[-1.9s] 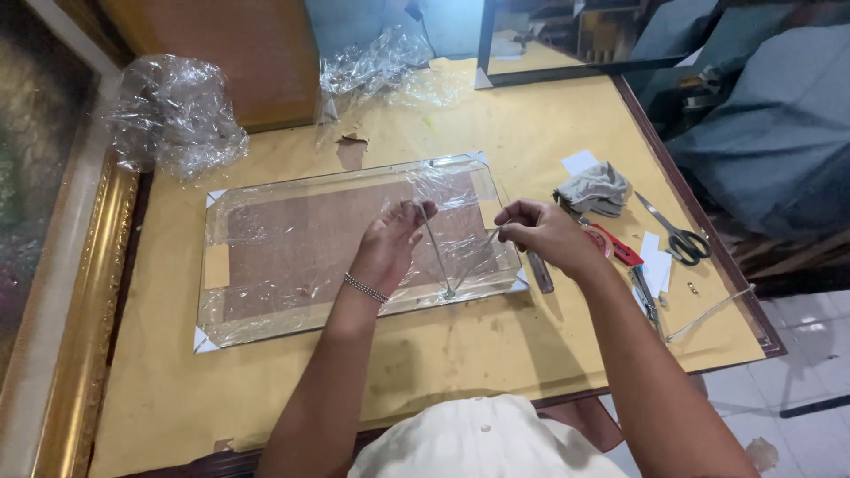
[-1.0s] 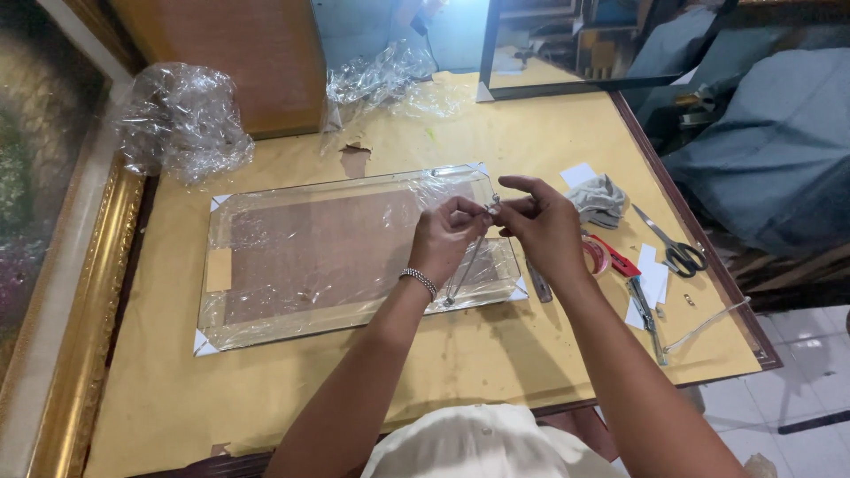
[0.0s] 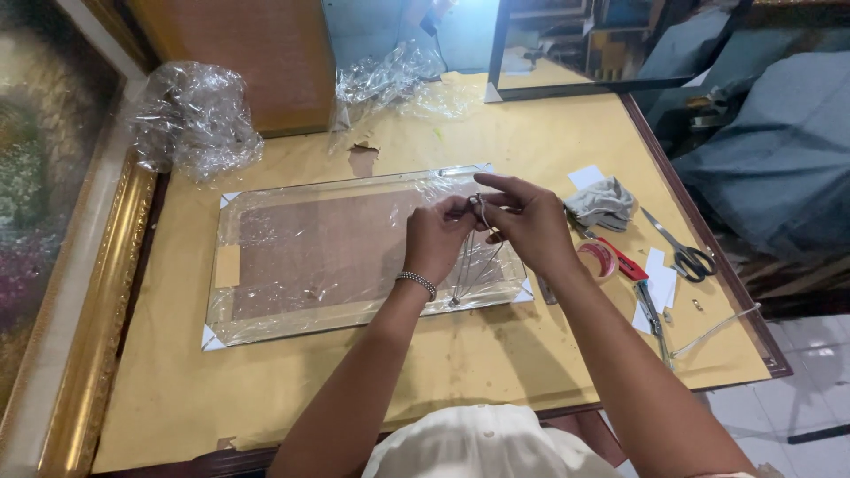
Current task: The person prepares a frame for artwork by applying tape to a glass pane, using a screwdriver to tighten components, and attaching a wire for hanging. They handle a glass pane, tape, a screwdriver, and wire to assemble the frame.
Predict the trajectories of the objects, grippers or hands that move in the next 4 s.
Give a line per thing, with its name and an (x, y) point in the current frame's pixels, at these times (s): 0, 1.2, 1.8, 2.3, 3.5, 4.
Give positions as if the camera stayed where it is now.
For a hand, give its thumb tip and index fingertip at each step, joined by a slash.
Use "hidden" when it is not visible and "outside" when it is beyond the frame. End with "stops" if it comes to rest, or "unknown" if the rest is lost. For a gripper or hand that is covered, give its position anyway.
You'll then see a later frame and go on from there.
plastic-wrapped picture frame: (363, 254) (361, 253) (329, 260) stops
gray hanging cord: (469, 242) (443, 236) (477, 184) (496, 202) (425, 242) (417, 246)
left hand: (477, 214)/(480, 211) (452, 160)/(462, 164) (472, 187)/(478, 195) (486, 216)/(486, 226) (425, 188)/(423, 187) (421, 193)/(422, 188)
right hand: (480, 210)/(480, 177) (491, 234)/(506, 228) (529, 162)/(515, 152) (527, 113)/(518, 113) (442, 190)/(442, 188) (427, 187)/(429, 185)

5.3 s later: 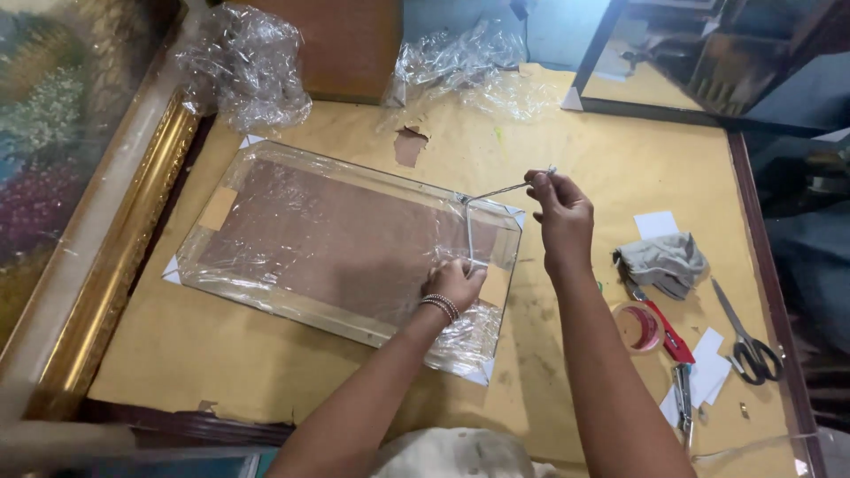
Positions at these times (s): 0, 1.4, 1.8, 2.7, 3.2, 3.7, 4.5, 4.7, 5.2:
gray hanging cord: (470, 239) (439, 265) (436, 265) (435, 260) (438, 266) (453, 233) (474, 289) (467, 296) (458, 301)
left hand: (487, 274)/(472, 274) (456, 189)/(453, 188) (454, 191)/(455, 182) (463, 168)/(452, 171) (472, 196)/(472, 178) (463, 266)/(440, 231) (476, 353)/(475, 317) (469, 360)/(466, 326) (487, 353)/(446, 316)
right hand: (536, 175)/(529, 176) (473, 203)/(482, 187) (471, 209)/(468, 179) (473, 177)/(475, 177) (484, 193)/(491, 191) (504, 227)/(500, 223) (507, 251)/(499, 248) (496, 273)/(490, 270) (499, 269)/(494, 271)

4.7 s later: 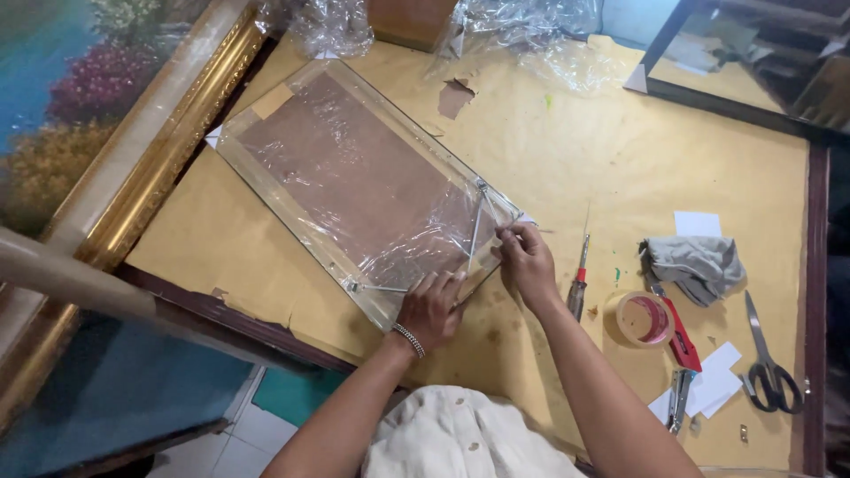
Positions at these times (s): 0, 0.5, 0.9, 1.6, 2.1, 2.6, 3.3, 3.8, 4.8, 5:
gray hanging cord: (473, 247) (461, 248) (458, 246) (468, 236) (465, 224) (467, 209) (459, 203) (469, 196) (459, 204) (463, 205)
left hand: (460, 309)/(465, 276) (478, 304)/(448, 263) (480, 302)/(450, 246) (477, 226)/(472, 228) (469, 245)/(466, 242) (466, 229)/(463, 228) (457, 205)/(453, 216) (438, 203)/(431, 214) (450, 201)/(456, 219) (459, 214)/(460, 222)
right hand: (507, 230)/(501, 226) (510, 224)/(503, 226) (508, 224)/(503, 221) (459, 262)/(461, 253) (462, 251)/(463, 247) (463, 225)/(471, 217) (498, 198)/(499, 194) (565, 171)/(565, 170) (464, 214)/(460, 212) (462, 218)/(461, 195)

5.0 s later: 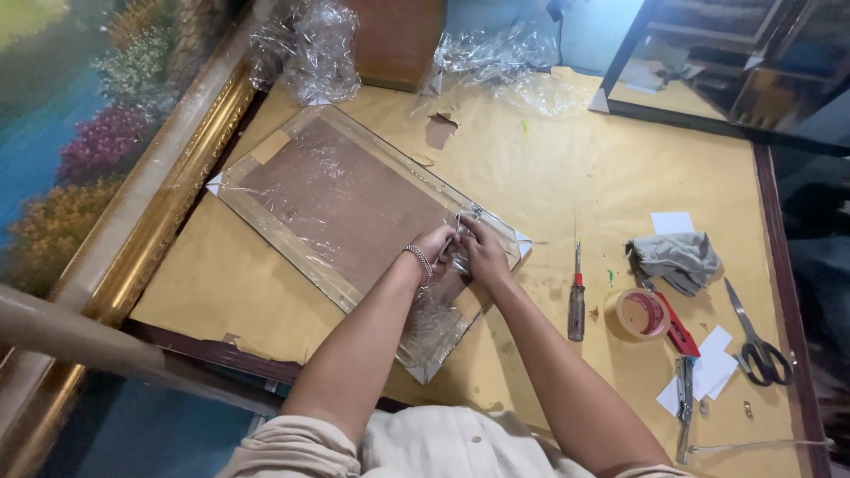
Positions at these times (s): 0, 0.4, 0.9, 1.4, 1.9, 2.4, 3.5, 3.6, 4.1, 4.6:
left hand: (457, 234)/(459, 242) (459, 226)/(450, 236) (460, 226)/(447, 236) (465, 222)/(456, 214) (458, 218)/(463, 220) (453, 228)/(449, 231) (465, 215)/(454, 211) (465, 218)/(455, 212) (464, 220)/(463, 221) (469, 248)/(476, 243)
right hand: (462, 237)/(457, 217) (456, 232)/(454, 227) (459, 236)/(470, 208) (485, 226)/(496, 214) (462, 227)/(461, 217) (471, 209)/(469, 204) (476, 243)/(470, 207) (480, 232)/(477, 204) (491, 207)/(498, 198) (469, 243)/(478, 229)

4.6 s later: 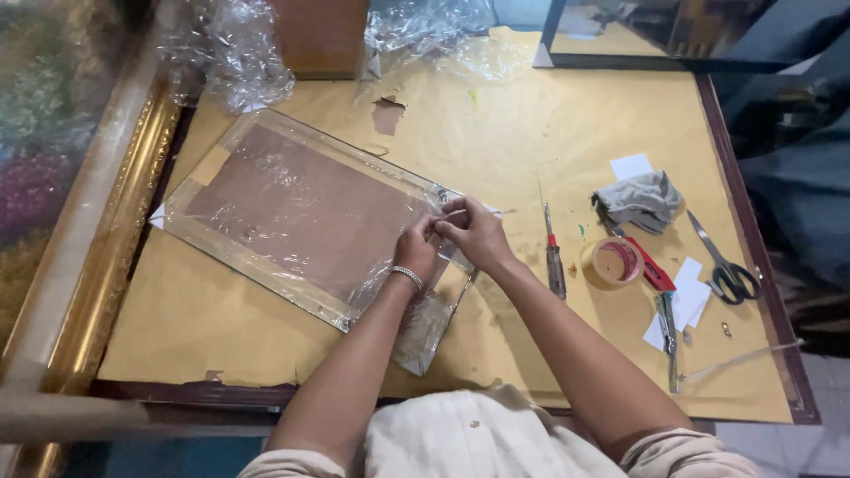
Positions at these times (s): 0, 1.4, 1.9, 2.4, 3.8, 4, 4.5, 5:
gray hanging cord: (437, 212) (464, 237) (464, 237) (417, 260) (337, 249) stops
thin pale string: (741, 358) (806, 324) (485, 256) (442, 257) (418, 254) (427, 257) (417, 244) (411, 239)
left hand: (439, 232)/(445, 225) (550, 302)/(549, 267) (469, 235)/(470, 232) (419, 285)/(411, 269) (383, 216)/(376, 202) (395, 221)/(392, 209) (411, 230)/(398, 206) (409, 245)/(412, 214)
right hand: (437, 228)/(444, 212) (783, 319)/(771, 333) (505, 271)/(495, 275) (446, 258)/(450, 268) (461, 260)/(456, 252) (479, 257)/(471, 244) (430, 245)/(439, 217) (419, 245)/(426, 210)

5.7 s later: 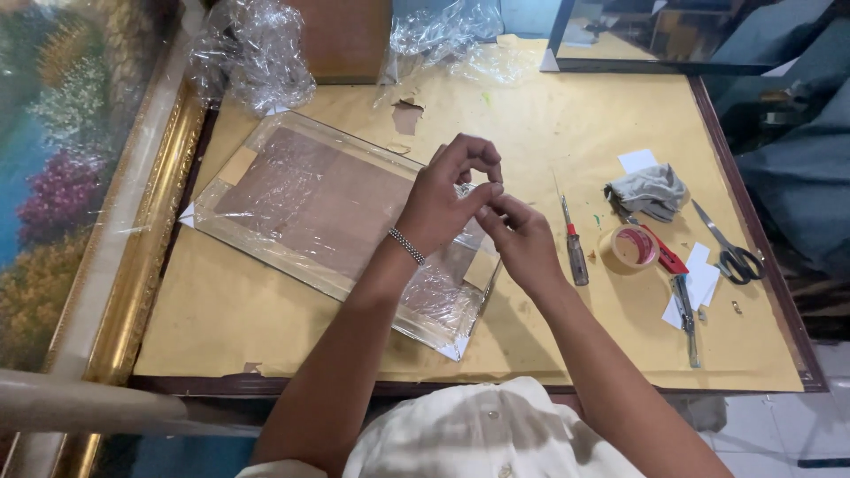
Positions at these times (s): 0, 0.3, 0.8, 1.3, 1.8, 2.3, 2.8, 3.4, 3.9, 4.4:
plastic-wrapped picture frame: (349, 226) (349, 226) (349, 226) (349, 226) (355, 225) (371, 227) (374, 227) (368, 228) (361, 218) (381, 140)
thin pale string: (495, 195) (481, 219) (526, 236) (523, 261) (526, 284) (536, 296) (517, 279) (517, 279) (517, 279) hidden
left hand: (499, 186)/(496, 162) (446, 220)/(442, 214) (472, 252)/(477, 244) (456, 260)/(460, 234) (489, 302)/(490, 292) (501, 303)/(498, 307) (468, 314)/(447, 318) (439, 310)/(408, 333) (418, 301)/(388, 312) (492, 144)/(450, 153)
right hand: (483, 214)/(482, 203) (511, 201)/(506, 189) (596, 223)/(583, 232) (592, 255)/(594, 269) (594, 282)/(598, 302) (613, 302)/(616, 319) (631, 313)/(619, 295) (505, 228)/(507, 196) (519, 223)/(516, 213) (535, 233)/(549, 170)

